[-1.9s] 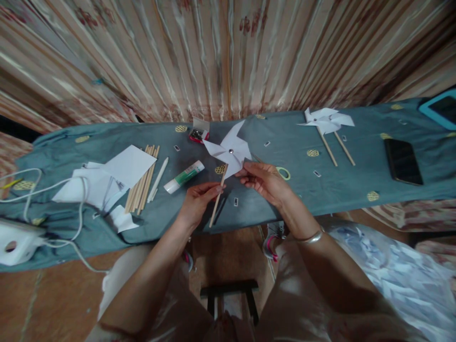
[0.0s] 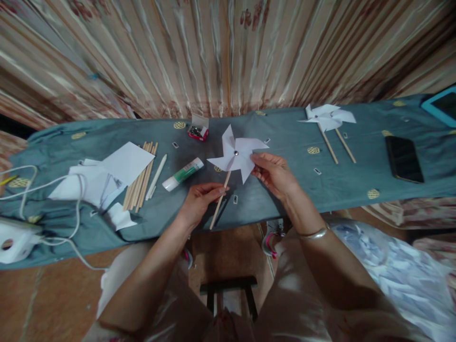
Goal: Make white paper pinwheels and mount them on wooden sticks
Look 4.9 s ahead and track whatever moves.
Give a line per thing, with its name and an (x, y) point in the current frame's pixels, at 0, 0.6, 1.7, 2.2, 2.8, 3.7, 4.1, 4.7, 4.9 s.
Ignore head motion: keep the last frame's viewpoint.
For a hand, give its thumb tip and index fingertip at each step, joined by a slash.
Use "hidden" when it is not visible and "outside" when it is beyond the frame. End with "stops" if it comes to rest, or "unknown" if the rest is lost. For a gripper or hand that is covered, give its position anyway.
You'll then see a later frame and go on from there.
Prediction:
white paper pinwheel on a wooden stick: (234, 159) (233, 157) (231, 156) (243, 165) (242, 164) (238, 160) stops
right hand: (250, 158)/(253, 160) (246, 160)/(248, 164) (250, 163)/(245, 163) (259, 148)/(253, 152) (256, 155)/(254, 151) (249, 159)/(252, 157) (247, 160)/(249, 159) (248, 158)/(248, 156) (251, 153)/(249, 158)

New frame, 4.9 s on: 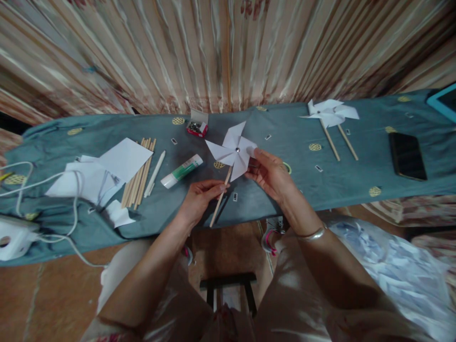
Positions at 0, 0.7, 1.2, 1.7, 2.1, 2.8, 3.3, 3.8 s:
white paper pinwheel on a wooden stick: (236, 155) (233, 153) (231, 153) (231, 149) (228, 148) (215, 148) (200, 148) (178, 138)
left hand: (230, 186)/(228, 186) (229, 184)/(225, 184) (229, 183)/(226, 182) (230, 182)/(228, 182) (230, 181)/(229, 181) (227, 182)/(228, 182) (220, 179)/(222, 180) (210, 168)/(210, 168)
right hand: (252, 149)/(249, 154) (247, 152)/(247, 159) (241, 158)/(240, 165) (241, 161)/(237, 171) (237, 162)/(234, 172) (223, 163)/(226, 179) (216, 161)/(222, 180) (214, 192)/(219, 194)

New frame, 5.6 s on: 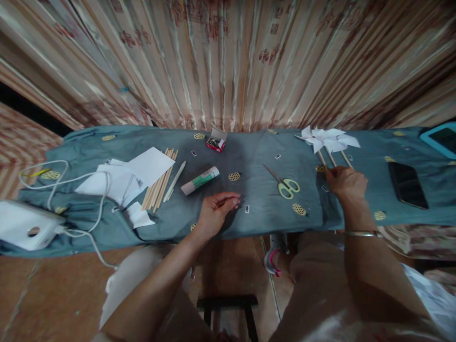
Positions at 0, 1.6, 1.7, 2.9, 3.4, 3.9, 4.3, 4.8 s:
white paper square: (152, 165) (152, 165) (152, 165) (151, 166) (204, 172) (246, 213) (245, 209) (240, 206)
right hand: (326, 172)/(331, 175) (243, 192)/(239, 185) (243, 191)/(239, 185) (243, 192)/(239, 186) (247, 194)/(243, 186) (276, 205)/(261, 197) (261, 221)/(256, 219) (247, 201)/(245, 204)

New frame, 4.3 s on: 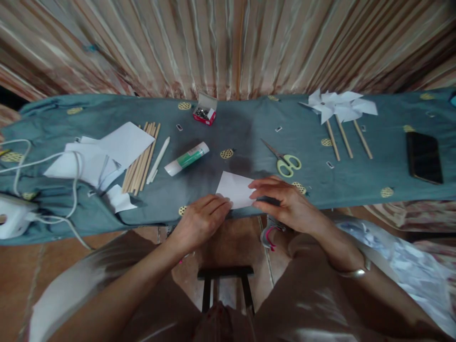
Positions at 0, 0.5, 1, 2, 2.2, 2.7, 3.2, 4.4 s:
white paper square: (237, 190) (232, 187) (231, 185) (230, 185) (230, 185) (232, 183) (234, 185) (225, 187)
left hand: (226, 212)/(232, 205) (221, 206)/(227, 194) (230, 215)/(234, 195) (233, 219)/(235, 193) (233, 219)/(235, 193) (231, 219)/(234, 194) (224, 219)/(228, 198) (210, 192)/(205, 173)
right hand: (254, 203)/(249, 201) (240, 181)/(238, 185) (235, 177)/(234, 182) (234, 176)/(233, 181) (234, 175)/(233, 181) (231, 179)/(231, 176) (245, 184)/(248, 165) (237, 187)/(233, 187)

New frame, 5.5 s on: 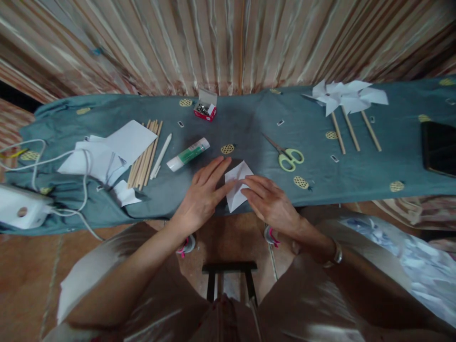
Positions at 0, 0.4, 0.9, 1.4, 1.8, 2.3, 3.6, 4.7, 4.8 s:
white paper square: (237, 185) (240, 187) (237, 186) (237, 181) (236, 180) (237, 180) (237, 185) (230, 174) (232, 172)
left hand: (214, 189)/(238, 181) (225, 196)/(233, 194) (225, 195)/(229, 194) (234, 206)/(245, 191) (238, 215)/(245, 193) (238, 215)/(244, 192) (210, 218)/(218, 199) (212, 174)/(217, 175) (222, 175)/(222, 180)
right hand: (249, 197)/(238, 197) (255, 199)/(242, 196) (252, 193)/(248, 195) (251, 185)/(252, 190) (249, 183)/(252, 189) (249, 183)/(253, 189) (263, 189)/(261, 186) (254, 182)/(249, 185) (254, 179)/(249, 182)

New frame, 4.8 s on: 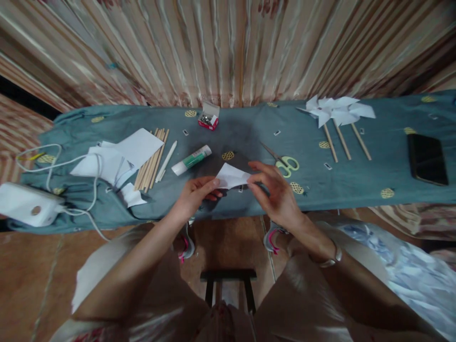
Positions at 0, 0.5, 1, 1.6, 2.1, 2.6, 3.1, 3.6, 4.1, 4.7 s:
white paper square: (232, 177) (239, 171) (228, 157) (231, 148) (215, 131) (221, 135) (224, 137) stops
green-handled scissors: (280, 161) (280, 161) (278, 162) (276, 159) (260, 164) (250, 175) stops
left hand: (223, 179)/(223, 184) (235, 182)/(227, 191) (217, 163)/(212, 172) (217, 153)/(211, 164) (202, 139)/(200, 150) (208, 143)/(203, 156) (211, 144)/(207, 156) stops
right hand: (252, 183)/(248, 186) (264, 175)/(256, 173) (284, 170)/(283, 163) (282, 169)/(280, 160) (255, 171)/(251, 166) (250, 181)/(241, 180) (249, 181)/(240, 179) stops

